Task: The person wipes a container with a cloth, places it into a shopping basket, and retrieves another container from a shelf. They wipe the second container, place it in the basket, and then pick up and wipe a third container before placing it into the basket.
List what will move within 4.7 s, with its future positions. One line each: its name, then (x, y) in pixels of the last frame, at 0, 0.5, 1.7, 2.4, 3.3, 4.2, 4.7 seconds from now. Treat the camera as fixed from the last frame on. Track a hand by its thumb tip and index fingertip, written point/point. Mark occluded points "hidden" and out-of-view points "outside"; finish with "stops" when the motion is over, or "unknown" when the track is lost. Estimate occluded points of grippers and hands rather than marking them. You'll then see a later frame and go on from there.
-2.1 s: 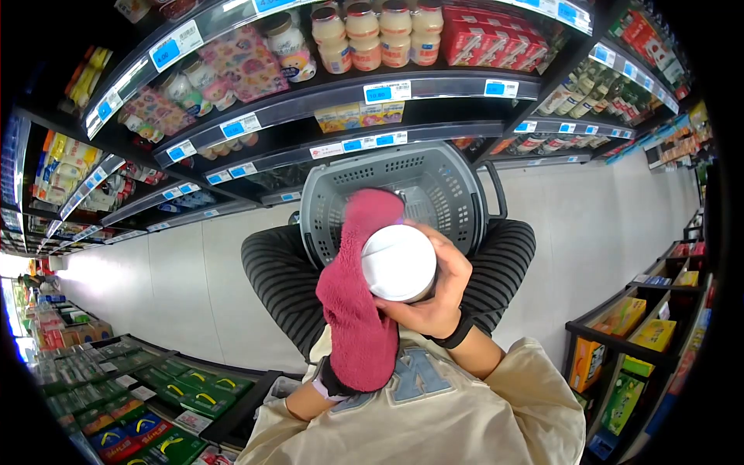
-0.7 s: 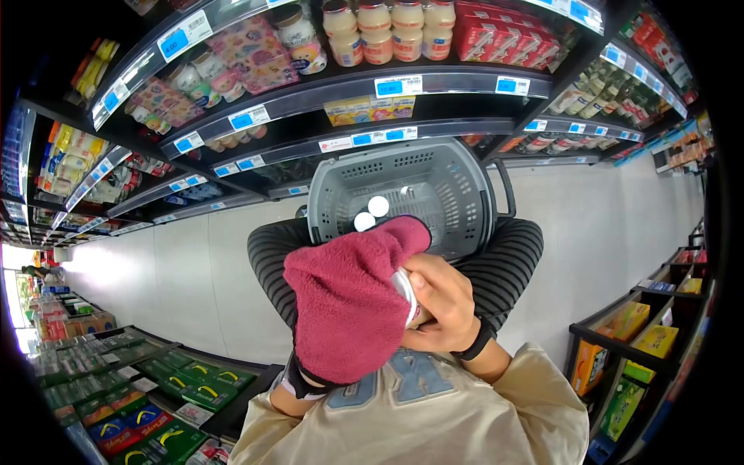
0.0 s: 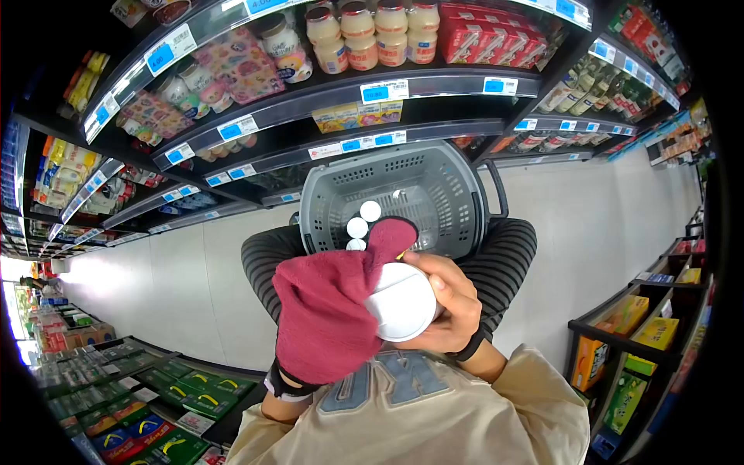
dark pink cleaning cloth: (328, 308) (359, 293) (358, 291) (345, 303) (359, 315) (343, 291) (330, 278)
yellow cup with white lid: (402, 302) (399, 326) (402, 315) (398, 304) (412, 311) (383, 267) (330, 265)
left hand: (378, 317)/(373, 261) (403, 304)/(406, 247) (410, 297)/(419, 260) (405, 294)/(405, 250) (411, 319)/(386, 267) (385, 280)/(384, 253) (356, 255)/(362, 246)
right hand: (378, 332)/(436, 274) (397, 332)/(413, 291) (390, 335)/(402, 289) (380, 330)/(430, 276) (385, 325)/(445, 289) (385, 291)/(386, 202) (342, 282)/(323, 210)

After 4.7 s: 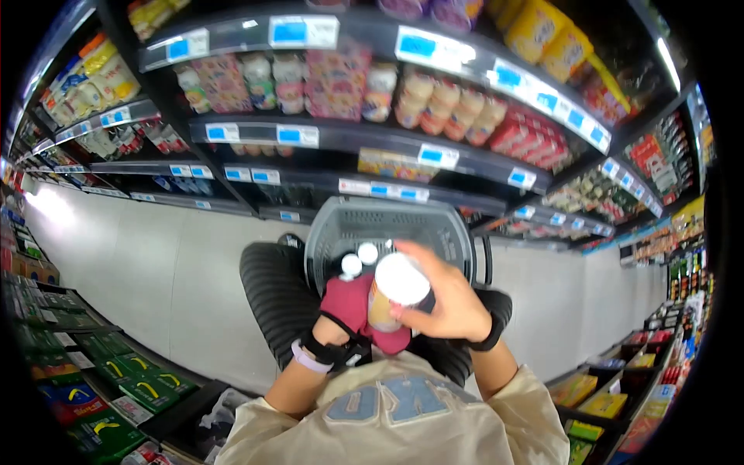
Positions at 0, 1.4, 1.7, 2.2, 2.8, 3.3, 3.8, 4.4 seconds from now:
dark pink cleaning cloth: (351, 305) (249, 240) (248, 239) (261, 242) (261, 244) (263, 243) (255, 247) (246, 228)
yellow cup with white lid: (395, 291) outside outside outside hidden hidden hidden hidden
left hand: (383, 289)/(387, 283) (258, 233)/(249, 212) (253, 226)/(253, 210) (256, 234)/(260, 222) (238, 238)/(248, 231) (246, 235)/(248, 229) (244, 240)/(245, 240) (237, 213)/(244, 212)
right hand: (396, 308)/(401, 243) outside outside outside (634, 242)/(632, 221) (514, 270)/(514, 253) (368, 259)/(367, 239) (365, 266)/(359, 251)

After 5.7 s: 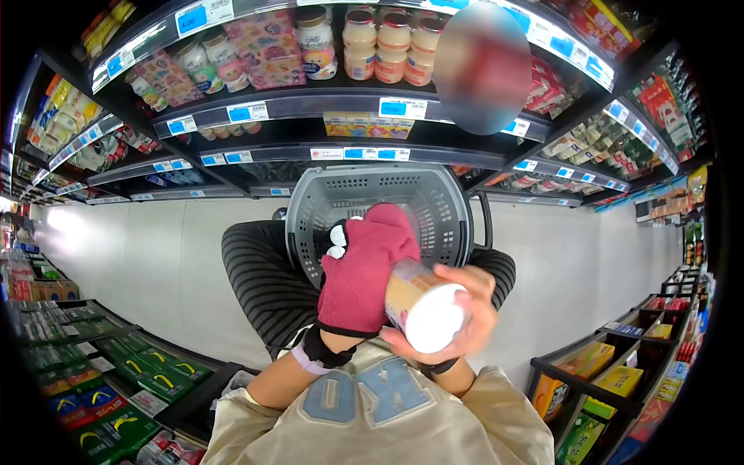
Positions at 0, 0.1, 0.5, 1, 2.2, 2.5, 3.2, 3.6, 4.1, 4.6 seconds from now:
dark pink cleaning cloth: (365, 267) (355, 276) (336, 282) (314, 265) (300, 276) (304, 309) (278, 278) (295, 319) (293, 309) (284, 284)
yellow cup with white lid: (423, 306) (419, 296) (397, 254) (417, 260) (385, 285) (346, 290) (341, 301) (349, 293) (368, 309) (361, 317)
left hand: (402, 274)/(401, 231) (403, 278)/(401, 236) (381, 279)/(372, 247) (357, 279)/(347, 242) (353, 312)/(331, 254) (364, 305)/(327, 244) (357, 308)/(317, 248) (355, 315)/(318, 255) (348, 306)/(314, 246) (343, 313)/(313, 245)
right hand: (374, 322)/(464, 282) (360, 327)/(447, 255) (357, 293)/(428, 220) (402, 295)/(433, 220) (394, 316)/(413, 235) (342, 325)/(370, 266) (338, 354)/(382, 280) (356, 323)/(388, 281) (369, 314)/(369, 312) (360, 324)/(372, 311)

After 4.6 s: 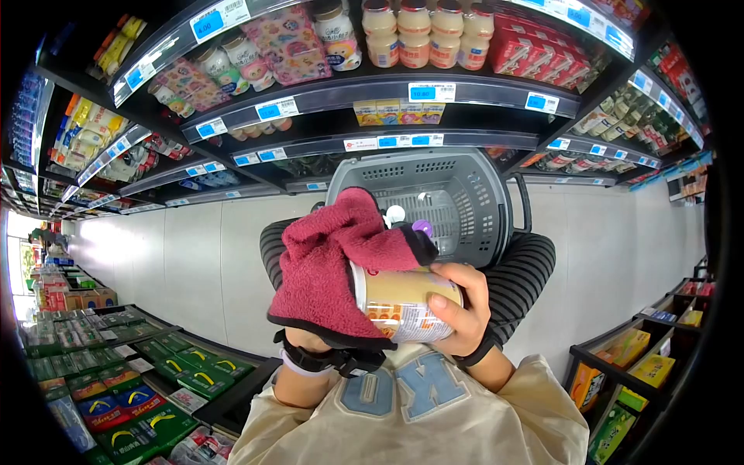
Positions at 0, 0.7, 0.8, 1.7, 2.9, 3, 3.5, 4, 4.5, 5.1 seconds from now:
dark pink cleaning cloth: (325, 273) (365, 314) (364, 309) (346, 262) (241, 222) (240, 220) (251, 217) (252, 219) (247, 217) (269, 221)
yellow cup with white lid: (403, 303) (395, 265) (386, 254) (379, 260) (116, 15) (131, 9) outside outside (71, 55) hidden
left hand: (385, 301)/(353, 232) (419, 308)/(384, 237) (421, 304)/(387, 234) (411, 270)/(375, 218) (254, 206)/(245, 192) (252, 204)/(243, 190) (267, 207)/(254, 190) (266, 207)/(255, 191) (258, 201)/(252, 188) (281, 229)/(272, 216)
right hand: (402, 312)/(414, 297) (419, 316)/(424, 229) (406, 305)/(425, 235) (394, 284)/(402, 222) (107, 19)/outside (122, 13)/outside outside outside (122, 95)/(110, 79) (558, 280)/(558, 263)

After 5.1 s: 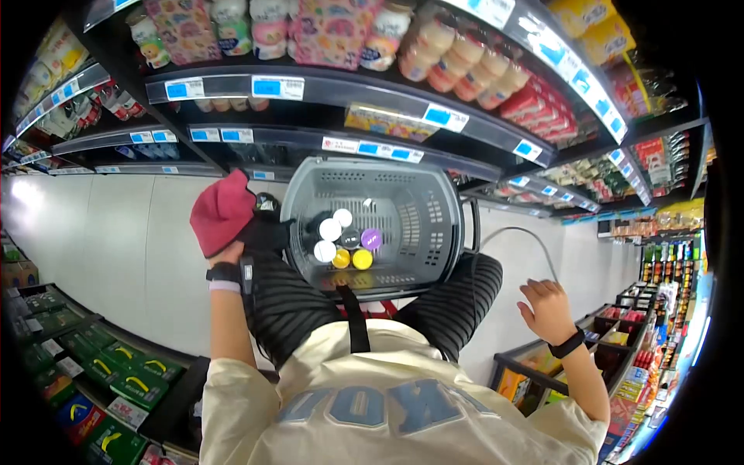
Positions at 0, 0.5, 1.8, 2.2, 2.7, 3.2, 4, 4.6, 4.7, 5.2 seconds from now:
dark pink cleaning cloth: (223, 213) (227, 209) (239, 206) (289, 224) (381, 265) (394, 305) hidden hidden hidden hidden
yellow cup with white lid: (331, 229) (331, 229) (333, 224) (381, 239) (434, 266) (439, 261) (449, 266) (423, 287) (428, 286) (438, 284)
left hand: (237, 224)/(227, 207) (240, 217)/(228, 199) (253, 223)/(235, 207) (325, 231)/(313, 192) (435, 270)/(406, 225) (427, 297)/(423, 259) unknown
right hand: (523, 304)/(524, 289) (480, 312)/(480, 298) (339, 235)/(331, 212) (396, 270)/(403, 228) (432, 292)/(469, 239) (467, 306)/(471, 231) (475, 288)/(488, 227) (433, 332)/(460, 259) (432, 332)/(459, 258) (441, 332)/(478, 265)

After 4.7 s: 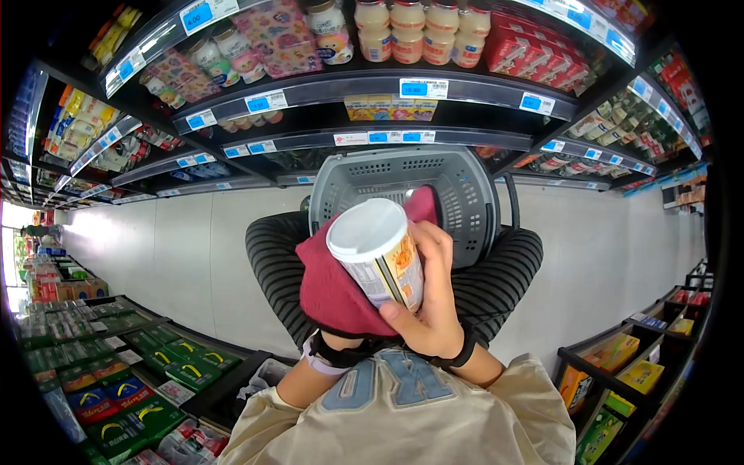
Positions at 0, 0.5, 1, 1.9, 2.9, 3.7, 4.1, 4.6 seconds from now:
dark pink cleaning cloth: hidden hidden (349, 293) (315, 273) (317, 260) (326, 281) (326, 282) (344, 306)
yellow cup with white lid: (378, 255) (378, 250) (388, 250) (377, 270) (391, 290) (400, 288) (407, 299) (397, 274)
right hand: (377, 303)/(407, 222) (382, 303)/(411, 226) (378, 294)/(422, 217) (373, 311)/(399, 242) (386, 326)/(405, 279) (392, 312)/(430, 271) (393, 326)/(430, 275) (394, 305)/(416, 279)

